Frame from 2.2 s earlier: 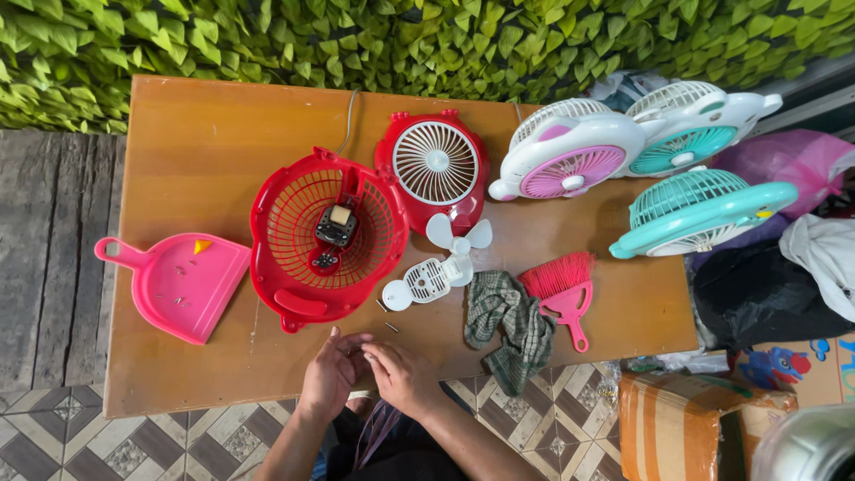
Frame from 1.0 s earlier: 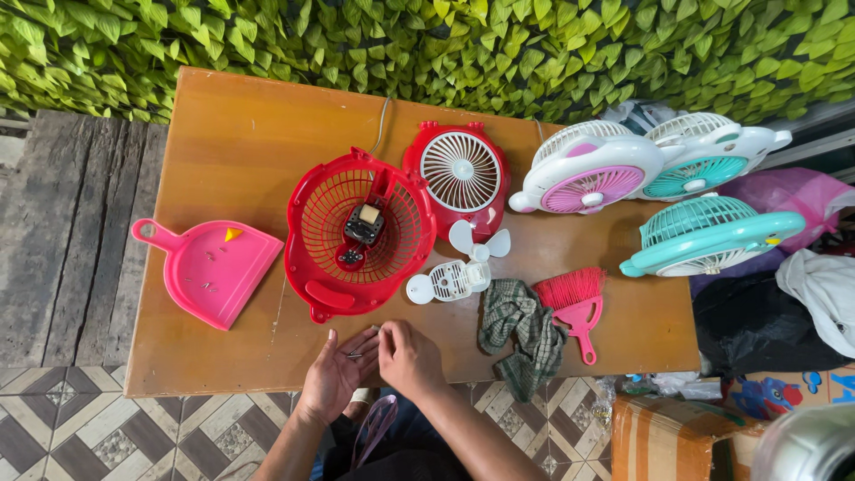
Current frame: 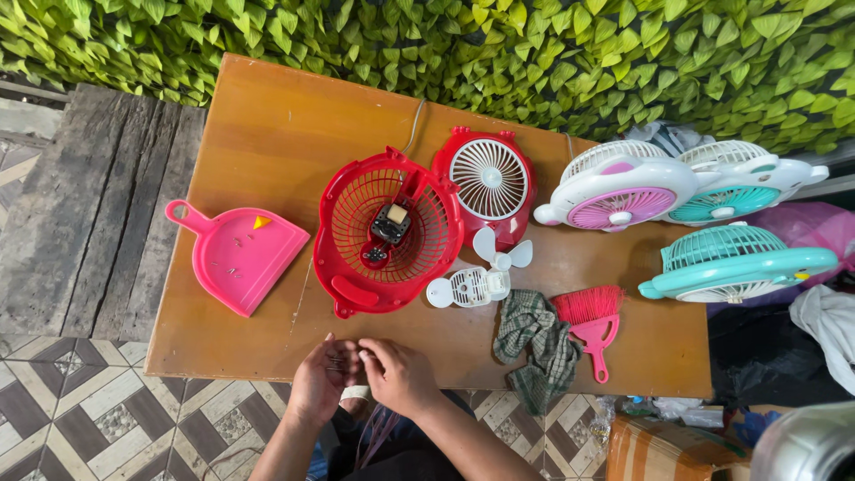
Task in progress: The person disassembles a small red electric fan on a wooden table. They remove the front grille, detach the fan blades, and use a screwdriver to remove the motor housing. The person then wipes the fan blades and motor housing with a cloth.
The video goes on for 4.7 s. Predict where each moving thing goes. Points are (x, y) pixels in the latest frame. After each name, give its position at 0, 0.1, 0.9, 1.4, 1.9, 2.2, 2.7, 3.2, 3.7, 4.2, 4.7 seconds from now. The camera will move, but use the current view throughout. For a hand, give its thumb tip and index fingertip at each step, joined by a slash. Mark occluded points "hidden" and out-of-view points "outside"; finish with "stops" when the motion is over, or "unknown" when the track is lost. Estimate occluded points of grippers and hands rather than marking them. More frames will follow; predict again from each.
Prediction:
white three-blade fan propeller: (501, 261) (501, 261) (501, 261) (501, 261) (501, 261) (501, 261) (501, 261) (502, 259) (509, 262) (523, 271) (444, 364)
green checked cloth: (537, 345) (537, 345) (537, 345) (537, 345) (537, 345) (527, 326) (511, 333) (578, 336) (579, 329) (598, 323) (471, 359)
red fan housing with motor: (390, 232) (390, 232) (390, 232) (390, 232) (390, 232) (380, 235) (366, 222) stops
bunch of small metal screws: (337, 362) (321, 358) (272, 306) (240, 272) stops
left hand: (325, 339)/(348, 348) (318, 330)/(327, 351) (268, 265)/(254, 265) (303, 294)/(301, 286) (416, 334)/(410, 309) (366, 313)/(393, 296) (334, 300)/(362, 300) (487, 252)/(471, 260) (484, 266)/(487, 267) (491, 276)/(496, 277) (415, 352)/(416, 340)
right hand: (365, 356)/(365, 344) (393, 347)/(394, 336) (435, 361)/(435, 342) (436, 357)/(437, 341) (456, 349)/(456, 326) (535, 345)/(551, 328) (539, 344)/(551, 326) (620, 343)/(620, 331) (624, 333)/(622, 323) (648, 342)/(651, 320) (476, 359)/(497, 328)

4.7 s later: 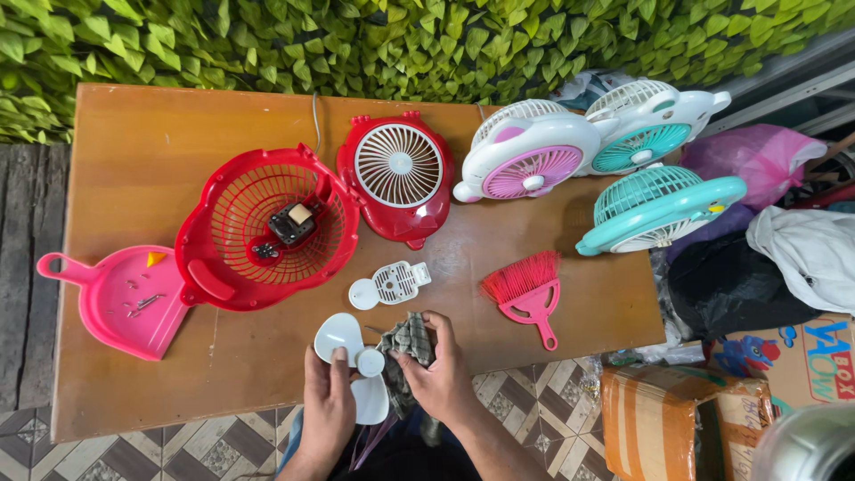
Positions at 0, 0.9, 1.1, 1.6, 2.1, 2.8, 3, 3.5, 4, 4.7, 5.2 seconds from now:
white three-blade fan propeller: (370, 362) (316, 392) (316, 387) (325, 387) (341, 377) (371, 366) (350, 390) (296, 377) (349, 381) (319, 379) (330, 380)
green checked cloth: (407, 353) (362, 380) (378, 373) (360, 403) (375, 400) (392, 391) (380, 401) (403, 381) (397, 363) (369, 363) (370, 359)
left hand: (336, 355)/(341, 342) (293, 379)/(299, 369) (281, 377)/(287, 363) (288, 378)/(289, 357) (304, 381)/(304, 356) (338, 385)/(346, 356) (332, 391)/(349, 374) (294, 378)/(317, 382) (323, 385)/(341, 389) (313, 372)/(320, 371) (319, 373)/(334, 375)
right hand: (396, 353)/(415, 318) (361, 412)/(369, 364) (358, 412)/(357, 392) (361, 421)/(359, 395) (365, 436)/(360, 408) (396, 386)/(409, 355) (398, 399)/(384, 365) (405, 360)/(407, 336) (366, 367)/(362, 365) (372, 388)/(378, 368) (372, 365)/(377, 350)

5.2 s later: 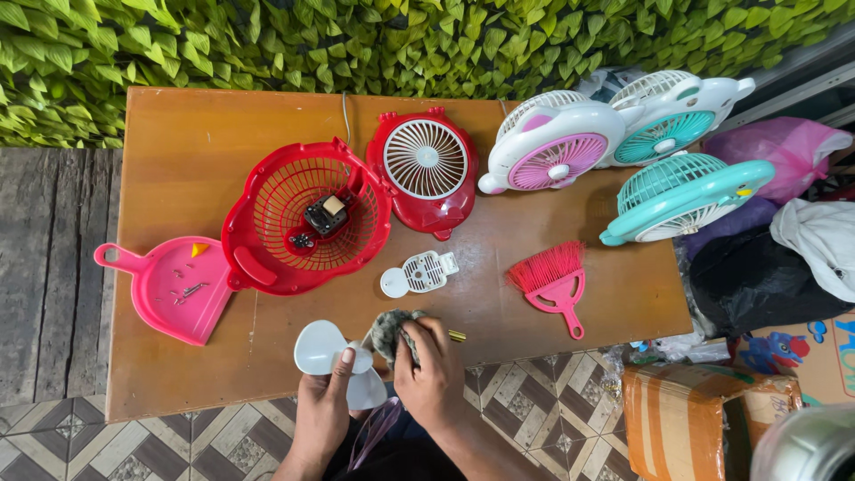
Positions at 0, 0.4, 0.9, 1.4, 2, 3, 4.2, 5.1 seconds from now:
white three-blade fan propeller: (357, 358) (330, 351) (315, 354) (356, 381) (411, 368) (406, 380) (424, 290) (424, 299)
green checked cloth: (395, 334) (383, 358) (351, 378) (394, 368) (451, 336) (489, 345) (477, 272) (469, 293)
left hand: (344, 353)/(359, 356) (306, 347)/(333, 343) (294, 360)/(325, 348) (344, 384)/(349, 371) (403, 369)/(410, 364) (396, 391)/(414, 374) (394, 316)/(380, 308) (409, 321)/(384, 308)
right hand: (399, 338)/(404, 323) (354, 403)/(351, 379) (337, 379)/(333, 356) (384, 379)/(383, 362) (467, 363)/(450, 342) (494, 340)/(481, 328) (450, 280)/(447, 258) (439, 292)/(440, 278)

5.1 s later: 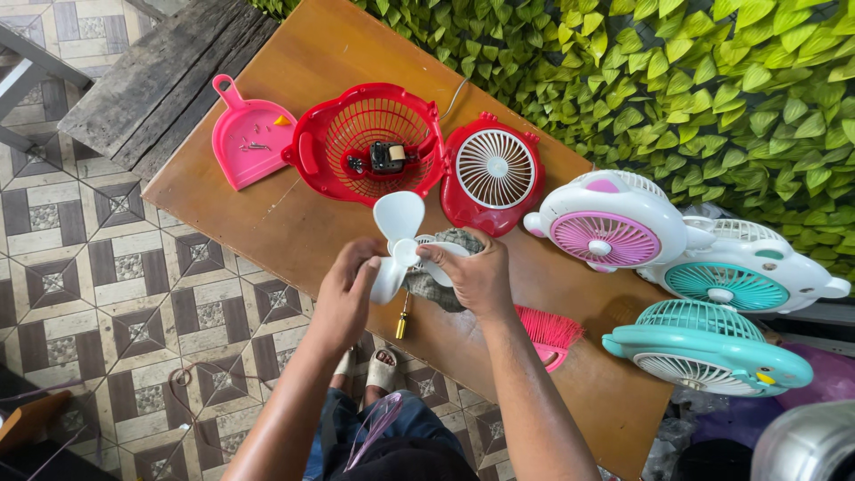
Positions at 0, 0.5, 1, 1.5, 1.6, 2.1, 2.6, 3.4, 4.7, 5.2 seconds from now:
white three-blade fan propeller: (406, 251) (363, 259) (370, 268) (379, 269) (370, 272) (392, 274) (394, 279) (407, 287) (370, 306) (375, 319)
green checked cloth: (444, 270) (416, 265) (400, 274) (394, 293) (393, 300) (416, 291) (411, 306) (417, 309) (431, 298) (460, 312)
left hand: (382, 259)/(372, 240) (350, 277)/(366, 261) (359, 296)/(367, 278) (355, 289)/(368, 270) (346, 295)/(364, 277) (347, 304)/(374, 280) (367, 311)/(385, 283) (373, 306)/(390, 291) (354, 334)/(379, 285) (353, 351)/(385, 297)
right hand: (419, 250)/(430, 244) (433, 260)/(427, 236) (394, 316)/(383, 283) (387, 344)/(373, 309) (383, 344)/(371, 314) (403, 336)/(395, 302) (390, 361)/(386, 326) (403, 349)/(400, 320) (414, 335)/(416, 309) (441, 326)/(446, 298)

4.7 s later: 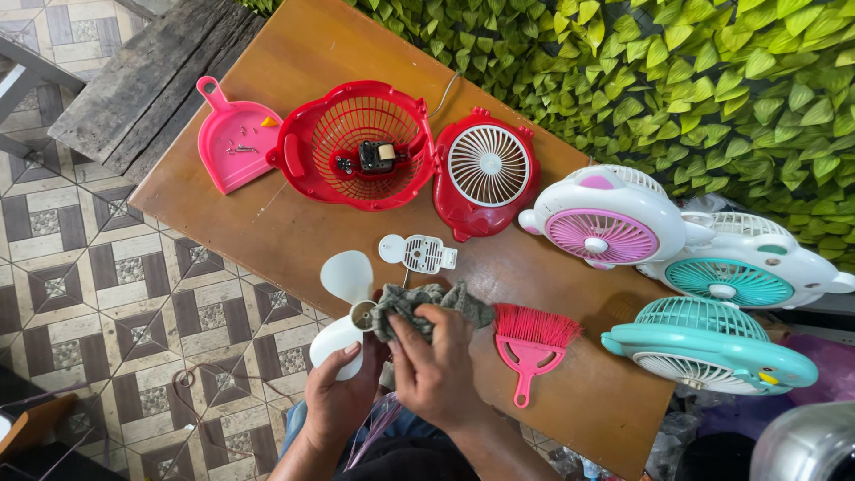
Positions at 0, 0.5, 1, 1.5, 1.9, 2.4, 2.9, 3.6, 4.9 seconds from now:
white three-blade fan propeller: (363, 315) (368, 330) (418, 301) (363, 325) (376, 332) (359, 349) (405, 387) (393, 316) (482, 200)
green checked cloth: (425, 306) (456, 320) (440, 365) (461, 326) (419, 308) (452, 303) (421, 304) (482, 289) (470, 306)
left hand: (346, 344)/(372, 293) (343, 364)/(378, 306) (278, 309)/(317, 283) (354, 333)/(362, 317) (372, 340)/(378, 321) (356, 351)/(368, 337) (393, 388)/(401, 386) (372, 351)/(378, 314) (366, 312)/(351, 291)
right hand: (408, 344)/(410, 318) (435, 335)/(440, 306) (455, 328)/(442, 325) (485, 332)/(479, 287) (428, 332)/(431, 310) (459, 301)/(476, 278) (416, 317)/(410, 276) (471, 321)/(477, 297) (482, 226)/(500, 210)

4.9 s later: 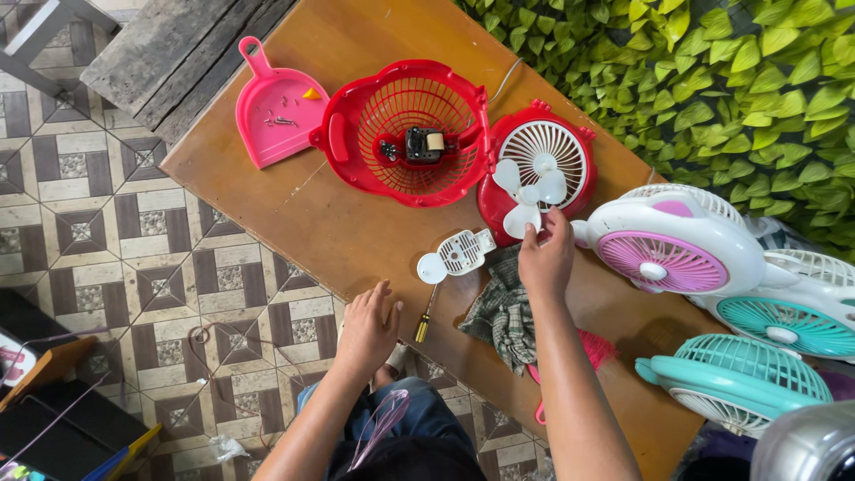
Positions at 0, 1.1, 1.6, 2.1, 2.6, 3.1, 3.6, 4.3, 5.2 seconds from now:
green checked cloth: (506, 310) (545, 329) (444, 342) (362, 341) (294, 340) (397, 305) (464, 304) (477, 231) (422, 255)
white slotted motor cover: (458, 254) (445, 291) (405, 368) (280, 334) (278, 323) (374, 291) (406, 244) (422, 254) (415, 257)
left hand: (397, 307)/(383, 282) (385, 324)/(389, 316) (357, 407)/(406, 318) (251, 308)/(304, 297) (256, 312)/(308, 301) (344, 278)/(391, 288) (416, 253)/(387, 235) (410, 282)/(400, 239) (401, 289)/(398, 244)
right hand: (530, 226)/(551, 211) (553, 368)/(582, 344) (428, 349)/(453, 314) (387, 349)/(403, 310) (289, 385)/(285, 350) (374, 351)/(375, 322) (435, 318)/(463, 305) (457, 260)/(468, 237) (406, 289)/(408, 261)

